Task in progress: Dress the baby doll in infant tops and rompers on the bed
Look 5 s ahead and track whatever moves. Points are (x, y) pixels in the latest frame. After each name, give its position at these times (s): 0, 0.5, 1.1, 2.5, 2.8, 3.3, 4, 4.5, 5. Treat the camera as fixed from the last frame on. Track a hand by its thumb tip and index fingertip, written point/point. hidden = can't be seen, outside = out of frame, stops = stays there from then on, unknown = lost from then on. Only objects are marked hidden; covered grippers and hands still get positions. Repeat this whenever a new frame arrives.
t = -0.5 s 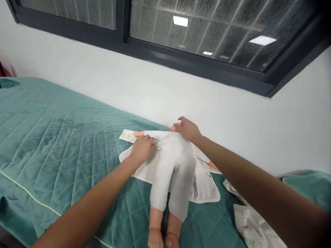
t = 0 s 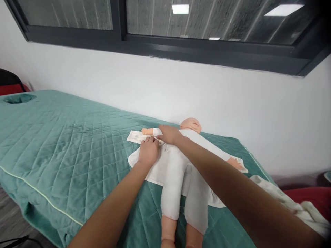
baby doll with white cloth body: (182, 160) (193, 163) (198, 154) (195, 158) (187, 156) (186, 154) (179, 155) stops
white patterned infant top: (164, 165) (170, 168) (173, 169) (169, 161) (173, 156) (173, 151) (168, 150) stops
left hand: (158, 144)/(158, 144) (149, 139)/(150, 140) (160, 142)/(160, 143) (168, 131)/(167, 132) (179, 130)/(179, 130) (190, 136)/(192, 135) (156, 172)/(159, 158) (153, 182)/(157, 177) (163, 172)/(166, 164)
right hand: (157, 136)/(160, 132) (161, 139)/(166, 139) (161, 141)/(165, 138) (217, 150)/(215, 150) (210, 150)/(208, 148) (199, 151)/(198, 144) (198, 151)/(197, 145) stops

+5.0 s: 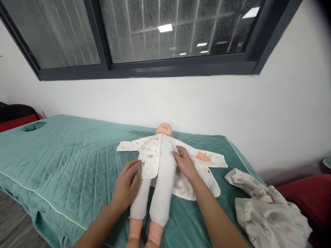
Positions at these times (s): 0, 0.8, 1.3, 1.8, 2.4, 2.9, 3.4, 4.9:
baby doll with white cloth body: (160, 156) (162, 154) (161, 146) (161, 148) (159, 151) (159, 153) hidden (159, 160)
white patterned infant top: (154, 154) (154, 154) (154, 154) (178, 176) (177, 173) (173, 166) (169, 158) (156, 155)
left hand: (139, 170)/(143, 164) (200, 157)/(200, 154) (190, 149)/(195, 149) (189, 152)/(193, 151) (192, 157)/(191, 155) (188, 157)/(189, 153) unknown

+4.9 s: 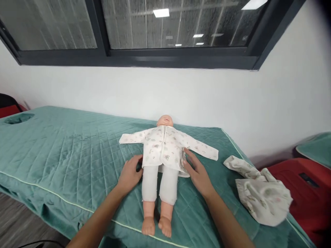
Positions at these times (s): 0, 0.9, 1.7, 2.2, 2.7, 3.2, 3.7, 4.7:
baby doll with white cloth body: (162, 155) (162, 155) (162, 155) (162, 155) (168, 149) (167, 145) stops
white patterned infant top: (163, 147) (164, 148) (170, 142) (170, 142) (168, 142) stops
left hand: (141, 167)/(144, 158) (145, 150)/(147, 149) (135, 130)/(136, 129) (127, 132)/(125, 130) (162, 160)/(165, 149) (140, 148)/(143, 151) (140, 154)/(141, 159) (153, 163)/(153, 165)
right hand: (182, 162)/(182, 150) (184, 150)/(179, 149) (188, 137)/(182, 137) (198, 142)/(196, 141) (172, 162)/(175, 152) (195, 153)/(196, 157) (208, 194)/(209, 188) (186, 176)/(184, 169)

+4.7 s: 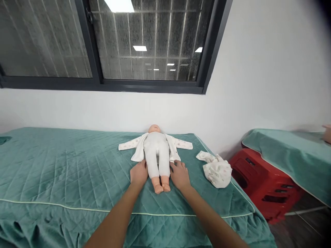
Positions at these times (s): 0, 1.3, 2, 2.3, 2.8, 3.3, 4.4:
white patterned infant pants: (217, 171) (183, 165) (145, 160) (139, 183) (155, 182) (156, 189) (158, 205)
left hand: (146, 163)/(146, 165) (169, 168)/(168, 158) (147, 118)/(147, 117) (146, 134)/(141, 137) (153, 143)/(157, 141) (161, 165)/(163, 159) (165, 181)/(165, 183)
right hand: (171, 167)/(169, 163) (184, 154)/(183, 153) (154, 129)/(164, 132) (143, 152)/(153, 149) (161, 155)/(162, 155) (162, 150)/(155, 155) (170, 184)/(169, 183)

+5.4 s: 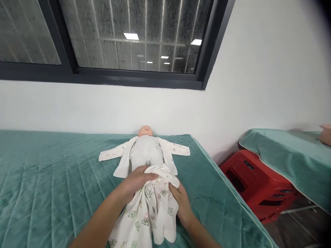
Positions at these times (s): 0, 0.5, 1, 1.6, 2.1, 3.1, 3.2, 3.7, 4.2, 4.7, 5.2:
white patterned infant pants: (150, 207) (149, 183) (147, 181) (141, 186) (142, 184) (139, 192) (141, 191) (144, 188) (147, 202) (155, 214) (150, 216)
left hand: (160, 175)/(160, 169) (158, 155)/(159, 155) (142, 163)/(144, 158) (134, 169)/(137, 161) (138, 170)/(141, 164) (134, 163)/(138, 159) (135, 162)/(139, 160) (139, 170)/(141, 164) (138, 183)/(142, 174) (147, 218)/(149, 203) (134, 228)/(131, 233)
right hand: (168, 180)/(165, 173) (164, 162)/(162, 163) (164, 170)/(164, 160) (138, 168)/(143, 167) (141, 164)/(141, 164) (137, 180)/(134, 175) (139, 173)/(135, 169) (140, 165)/(137, 164) (141, 176)/(143, 174) (146, 184)/(143, 185) (144, 191)/(148, 189)

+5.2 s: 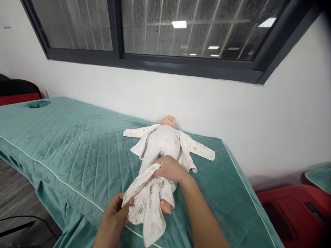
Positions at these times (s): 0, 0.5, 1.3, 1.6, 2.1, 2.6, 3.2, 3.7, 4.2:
white patterned infant pants: (152, 196) (152, 193) (152, 173) (154, 170) (157, 171) (155, 178) (157, 176) (160, 167) (157, 171)
left hand: (135, 198)/(132, 202) (139, 182)/(138, 186) (143, 153)/(144, 150) (145, 149)/(147, 146) (143, 150)/(146, 148) (149, 152)/(147, 160) (159, 152)/(158, 157) (156, 132)/(155, 136) (150, 141)/(149, 143)
right hand: (152, 174)/(156, 174) (154, 170)/(155, 171) (156, 158)/(152, 154) (157, 153)/(153, 148) (174, 145)/(173, 150) (158, 167)/(160, 164) (161, 152)/(161, 155) (183, 142)/(183, 143) (175, 150)/(177, 148)

